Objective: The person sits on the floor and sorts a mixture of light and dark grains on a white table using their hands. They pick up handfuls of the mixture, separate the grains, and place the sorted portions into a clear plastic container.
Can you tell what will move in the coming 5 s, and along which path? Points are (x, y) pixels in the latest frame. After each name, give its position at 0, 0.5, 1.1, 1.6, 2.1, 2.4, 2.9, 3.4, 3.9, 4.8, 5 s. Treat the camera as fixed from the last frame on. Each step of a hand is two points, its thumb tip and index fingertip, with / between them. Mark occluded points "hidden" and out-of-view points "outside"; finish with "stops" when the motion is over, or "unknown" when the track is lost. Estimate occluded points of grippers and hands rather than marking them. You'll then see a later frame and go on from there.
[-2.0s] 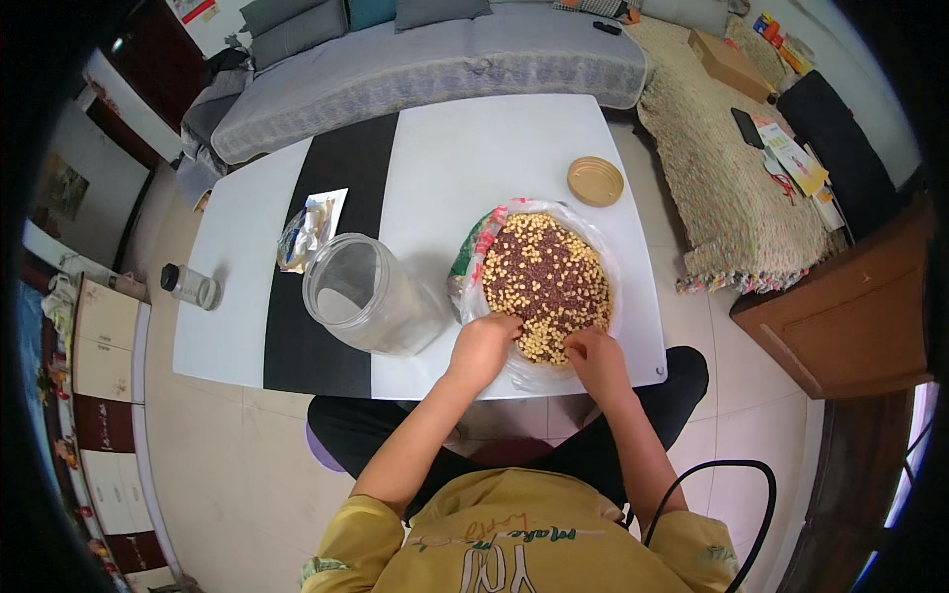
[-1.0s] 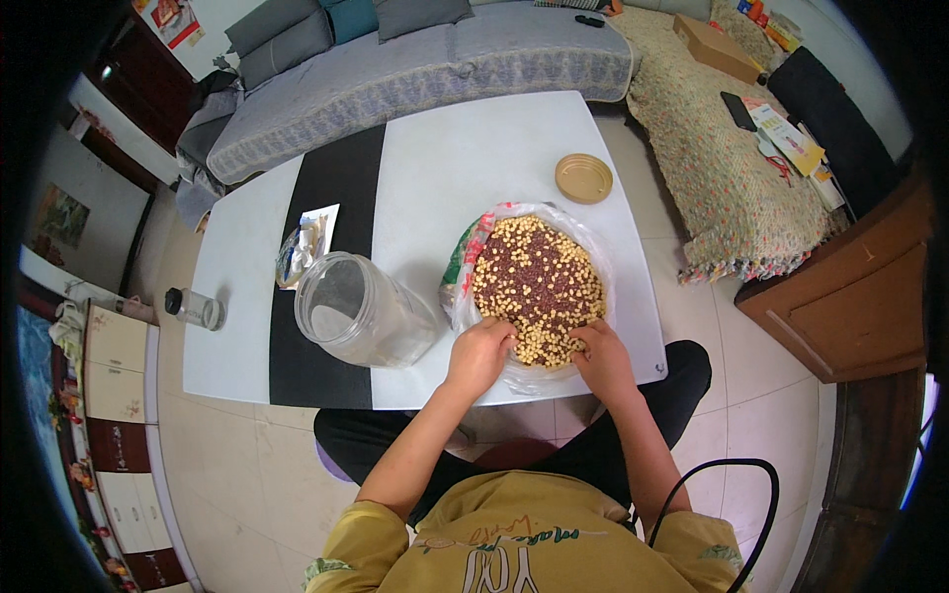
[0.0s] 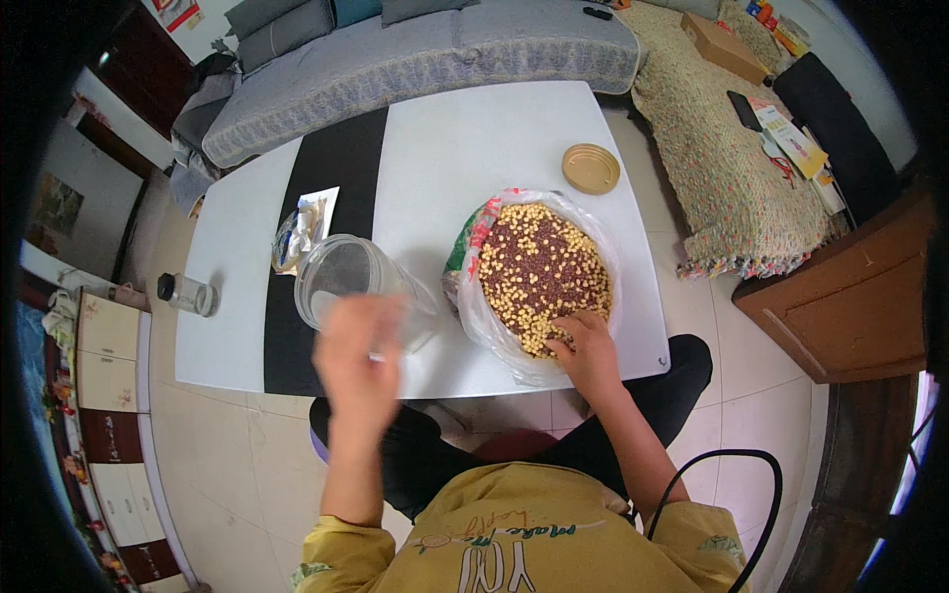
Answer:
left hand: (393, 316)/(397, 305) (518, 349)/(515, 340) (502, 354)/(502, 338) (486, 370)/(491, 356) (464, 377)/(467, 365) (456, 386)/(460, 374) (478, 377)/(484, 365) (506, 344)/(503, 329) (532, 342)/(533, 326) stops
right hand: (554, 345)/(557, 324) (557, 335)/(555, 323) (544, 334)/(539, 318) (549, 327)/(550, 322) (509, 295)/(510, 290) (344, 260)/(343, 256) (556, 282)/(557, 273) (559, 336)/(561, 327) (565, 334)/(561, 318) (558, 339)/(557, 329) (559, 337)/(561, 332)

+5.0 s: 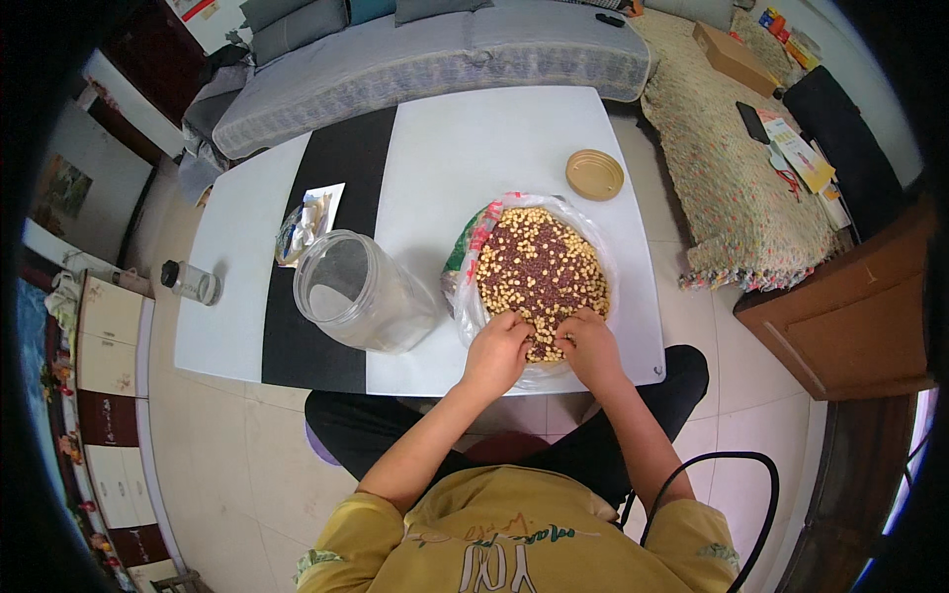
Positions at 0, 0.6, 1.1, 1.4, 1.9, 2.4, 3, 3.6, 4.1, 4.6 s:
left hand: (526, 346)/(531, 333) (533, 337)/(534, 332) (516, 334)/(515, 327) (495, 336)/(493, 337) (306, 385)/(312, 392) (281, 428)/(276, 437) (518, 345)/(520, 336) (511, 348)/(515, 333) (511, 338)/(511, 331) (509, 315)/(519, 309)
right hand: (559, 342)/(561, 336) (546, 328)/(547, 332) (551, 331)/(554, 327) (568, 316)/(568, 310) (571, 313)/(572, 303) (568, 310)/(570, 295) (557, 348)/(557, 333) (563, 342)/(564, 340) (564, 342)/(566, 338) (568, 338)/(564, 330)

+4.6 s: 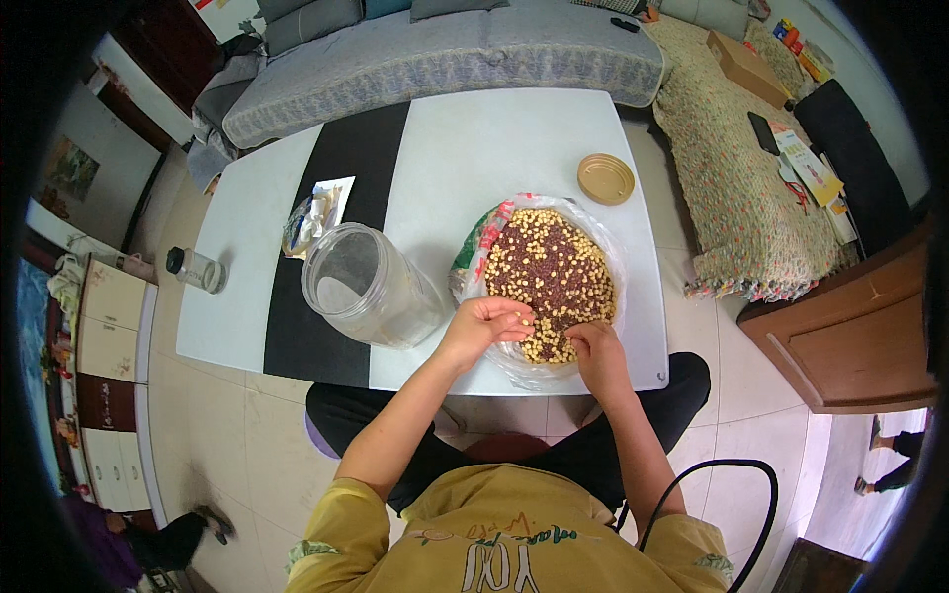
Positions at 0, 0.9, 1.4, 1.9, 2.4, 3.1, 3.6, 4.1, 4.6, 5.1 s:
small pinch of yellow soybeans: (525, 322) (496, 321) hidden hidden hidden hidden hidden hidden hidden hidden
small pinch of yellow soybeans: hidden hidden hidden hidden hidden hidden hidden (535, 337) (554, 330) hidden
left hand: (516, 316)/(527, 310) (491, 327)/(493, 317) (325, 264)/(323, 243) (545, 347)/(554, 329) (527, 337)/(535, 328) (538, 359)/(537, 355) (522, 342)/(523, 333) (529, 342)/(531, 335) (549, 333)/(549, 326) (514, 331)/(518, 322)
right hand: (574, 340)/(571, 333) (575, 311)/(566, 304) (574, 321)/(571, 313) (574, 342)/(573, 314) (588, 331)/(581, 318) (582, 340)/(577, 327) (579, 339)/(577, 326) (573, 335)/(576, 331) (560, 332)/(558, 332) (572, 336)/(575, 326)

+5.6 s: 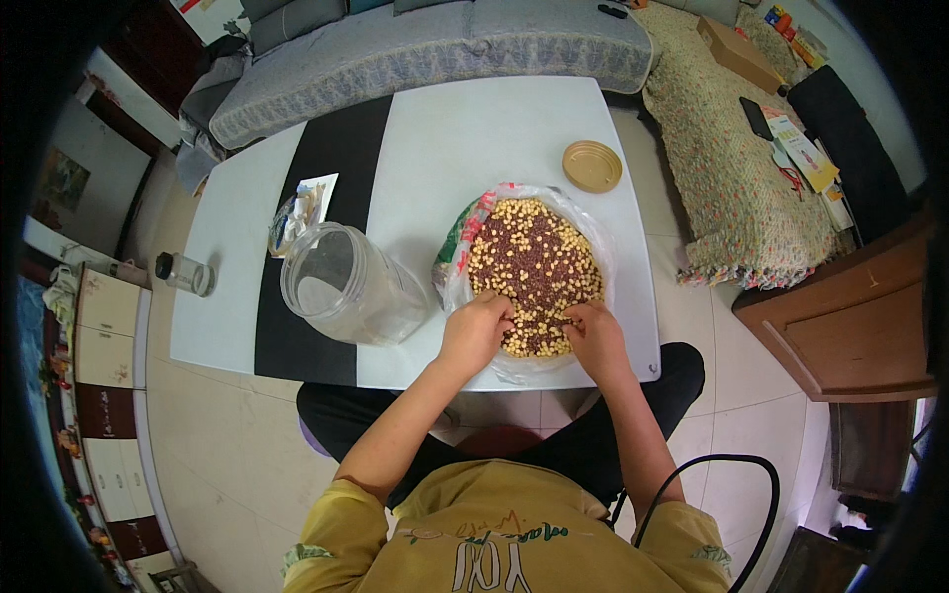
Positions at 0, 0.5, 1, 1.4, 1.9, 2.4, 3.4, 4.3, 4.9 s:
left hand: (511, 324)/(509, 313) (522, 307)/(518, 301) (492, 327)/(496, 321) (516, 333)/(519, 314) (502, 340)/(508, 319) (484, 324)/(490, 316) (480, 313)/(487, 301) (492, 306)/(494, 299) (482, 332)/(486, 327)

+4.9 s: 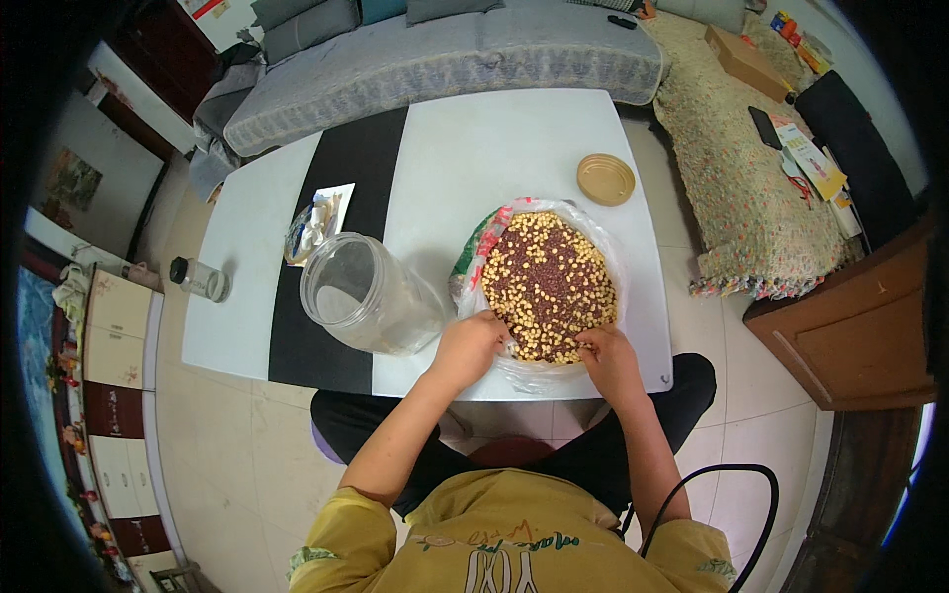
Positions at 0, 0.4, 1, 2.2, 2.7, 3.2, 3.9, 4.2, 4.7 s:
left hand: (497, 344)/(501, 338) (506, 338)/(509, 327) (513, 340)/(513, 337) (501, 328)/(507, 308) (501, 320)/(501, 314) (507, 332)/(514, 317) (510, 325)/(513, 314) (512, 324)/(519, 315) (510, 330)/(509, 321)

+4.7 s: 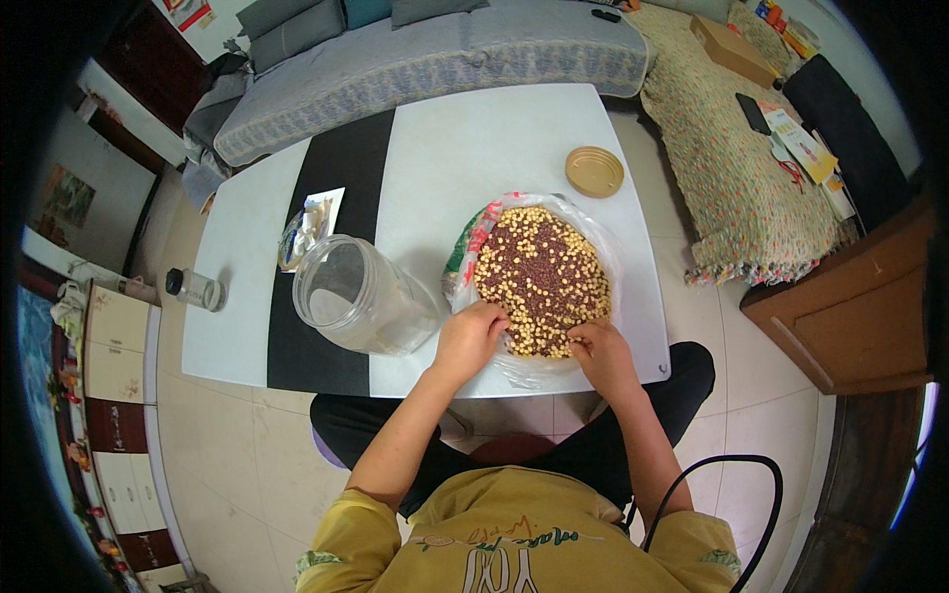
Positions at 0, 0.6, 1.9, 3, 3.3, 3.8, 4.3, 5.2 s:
small pinch of yellow soybeans: (504, 325) (309, 271) hidden hidden hidden hidden hidden hidden
left hand: (505, 326)/(503, 317) (307, 274)/(303, 270) (516, 324)/(526, 302) (524, 351)/(534, 323) (511, 339)/(512, 328) (495, 318)/(508, 298) (485, 308)/(483, 284) (494, 323)/(505, 306)
right hand: (574, 347)/(573, 337) (569, 348)/(566, 337) (554, 330)/(552, 318) (579, 349)/(573, 331) (576, 352)/(571, 330) stops

